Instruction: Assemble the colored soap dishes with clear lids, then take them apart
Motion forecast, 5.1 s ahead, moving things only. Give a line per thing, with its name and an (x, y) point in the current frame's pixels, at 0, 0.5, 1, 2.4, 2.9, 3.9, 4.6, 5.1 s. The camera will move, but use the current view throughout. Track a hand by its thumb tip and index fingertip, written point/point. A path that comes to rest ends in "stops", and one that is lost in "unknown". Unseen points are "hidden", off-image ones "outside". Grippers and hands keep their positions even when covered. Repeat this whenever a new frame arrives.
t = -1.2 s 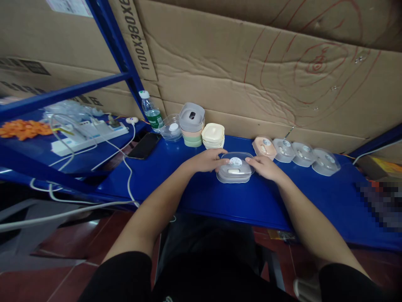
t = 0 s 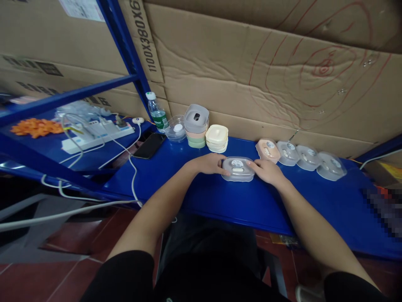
clear lid with round sticker: (237, 165) (237, 161) (245, 150) (248, 145) stops
gray soap dish: (237, 172) (237, 166) (244, 154) (248, 150) stops
cream soap dish base: (217, 134) (217, 134) (217, 134) (235, 174) (234, 175) (234, 182) (234, 182) (235, 175)
gray soap dish: (196, 118) (196, 118) (196, 118) (196, 118) (196, 117) (242, 157) (235, 172) (236, 172)
right hand: (246, 161)/(255, 173) (244, 167)/(245, 154) (242, 171)/(239, 158) (243, 171)/(255, 177) (242, 172)/(253, 177) (253, 155)/(256, 161) (243, 165)/(253, 177) (241, 170)/(244, 167)

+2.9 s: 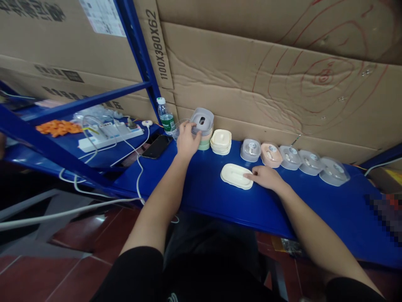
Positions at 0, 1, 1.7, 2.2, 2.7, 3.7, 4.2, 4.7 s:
gray soap dish: (202, 121) (244, 160) (238, 174) stops
clear lid with round sticker: (178, 131) (178, 131) (178, 131) (178, 131) (178, 131) (181, 130) (182, 128) (168, 110)
left hand: (200, 133)/(196, 126) (232, 147)/(232, 149) (231, 165)/(228, 170) (231, 164)/(229, 165) (187, 127)/(187, 126) (188, 138)/(185, 136) (184, 132)/(182, 133) (172, 116)/(173, 119)
right hand: (245, 174)/(255, 180) (255, 158)/(258, 164) (246, 168)/(255, 180) (243, 172)/(246, 169) unknown

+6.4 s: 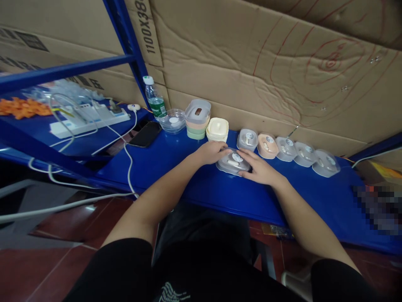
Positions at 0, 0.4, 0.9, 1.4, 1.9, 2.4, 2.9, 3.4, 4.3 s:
gray soap dish: (234, 164) (234, 164) (243, 165) (263, 169) (291, 176) (316, 182) (328, 187) (325, 186) (325, 186)
clear lid with round sticker: (235, 159) (235, 159) (245, 161) (264, 166) (292, 172) (317, 179) (329, 184) stops
cream soap dish base: (217, 128) (217, 128) (217, 128) (217, 128) (217, 128) (217, 128) (219, 129) (237, 127) (235, 165)
left hand: (231, 151)/(229, 150) (230, 152)/(229, 149) (231, 150)/(228, 159) (227, 154)/(230, 154) (229, 155)/(228, 151) (229, 155)/(229, 150) (220, 142)/(219, 135) (223, 139)/(221, 134) (222, 158)/(214, 161)
right hand: (239, 175)/(235, 150) (239, 173)/(235, 150) (239, 167)/(245, 157) (223, 183)/(219, 160) (259, 147)/(258, 143) (304, 143)/(303, 144) (306, 144)/(308, 143) (268, 145)/(276, 132) (242, 162)/(255, 170)

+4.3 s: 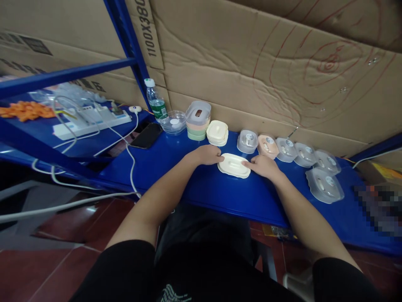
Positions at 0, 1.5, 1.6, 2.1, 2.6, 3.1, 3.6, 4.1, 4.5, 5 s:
gray soap dish: (198, 112) (200, 113) (198, 115) (207, 106) (233, 141) (244, 146) (236, 161) (235, 163) stops
left hand: (222, 159)/(214, 162) (201, 126)/(195, 124) (201, 125)/(198, 124) (206, 120)/(198, 121) unknown
right hand: (242, 162)/(255, 170) (241, 162)/(253, 170) (241, 162)/(254, 170) (241, 162)/(254, 170) (245, 157)/(251, 146) (251, 155)/(256, 154) (246, 158)/(255, 173) (243, 163)/(254, 176) stops

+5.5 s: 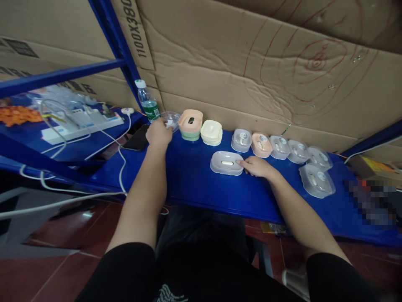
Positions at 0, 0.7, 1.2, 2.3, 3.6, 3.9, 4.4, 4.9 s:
gray soap dish: (227, 163) (227, 163) (228, 163) (228, 166) (227, 164) (229, 164) (237, 163) (256, 185)
clear lid with round sticker: (170, 121) (170, 125) (187, 100) (227, 159) (227, 159) (228, 159) (238, 158) (261, 179)
left hand: (173, 130)/(171, 128) (170, 126)/(169, 121) (179, 109)/(178, 103) (226, 171)/(225, 148) (218, 170)/(223, 149) (218, 170)/(225, 149) (229, 174)/(231, 151) (236, 182)/(237, 169)
right hand: (235, 161)/(247, 173) (236, 161)/(247, 174) (241, 153)/(248, 154) (236, 158)/(247, 171) (236, 160)/(251, 166) (235, 162)/(250, 167) (243, 160)/(255, 161) (231, 166)/(236, 166)

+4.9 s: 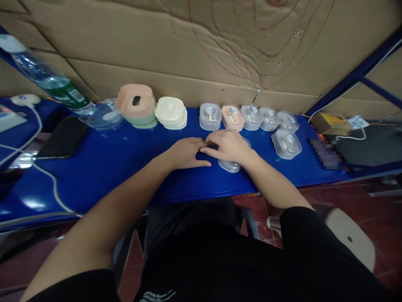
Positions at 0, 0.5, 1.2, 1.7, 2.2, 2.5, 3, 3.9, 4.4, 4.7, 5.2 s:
gray soap dish: (230, 164) (244, 143) (262, 141) (269, 140) stops
clear lid with round sticker: (234, 157) (245, 139) (263, 136) (270, 136) (268, 138) stops
cream soap dish base: (171, 111) (171, 111) (171, 111) (171, 111) (171, 112) (185, 116) (195, 152) (192, 155) (179, 164) stops
pink soap dish: (136, 101) (136, 101) (136, 101) (136, 101) (136, 101) (136, 101) (136, 101) (139, 86) (195, 129) (197, 139) (196, 151)
left hand: (211, 165)/(210, 150) (205, 154)/(206, 144) (186, 128)/(184, 123) (170, 121)/(168, 115) (167, 125)/(171, 121) (177, 122)/(173, 118) (185, 139)/(183, 140) (141, 107)/(131, 99) (179, 122)/(176, 128) (184, 132)/(187, 132) (186, 137)/(183, 132)
right hand: (200, 149)/(207, 148) (197, 147)/(198, 130) (249, 111)/(246, 116) (259, 106)/(259, 110) (257, 104)/(256, 109) (217, 124)/(223, 110) (205, 143)/(205, 142) (204, 147)/(202, 140) (209, 133)/(216, 134) (208, 131)/(223, 142) (202, 150)/(219, 153)

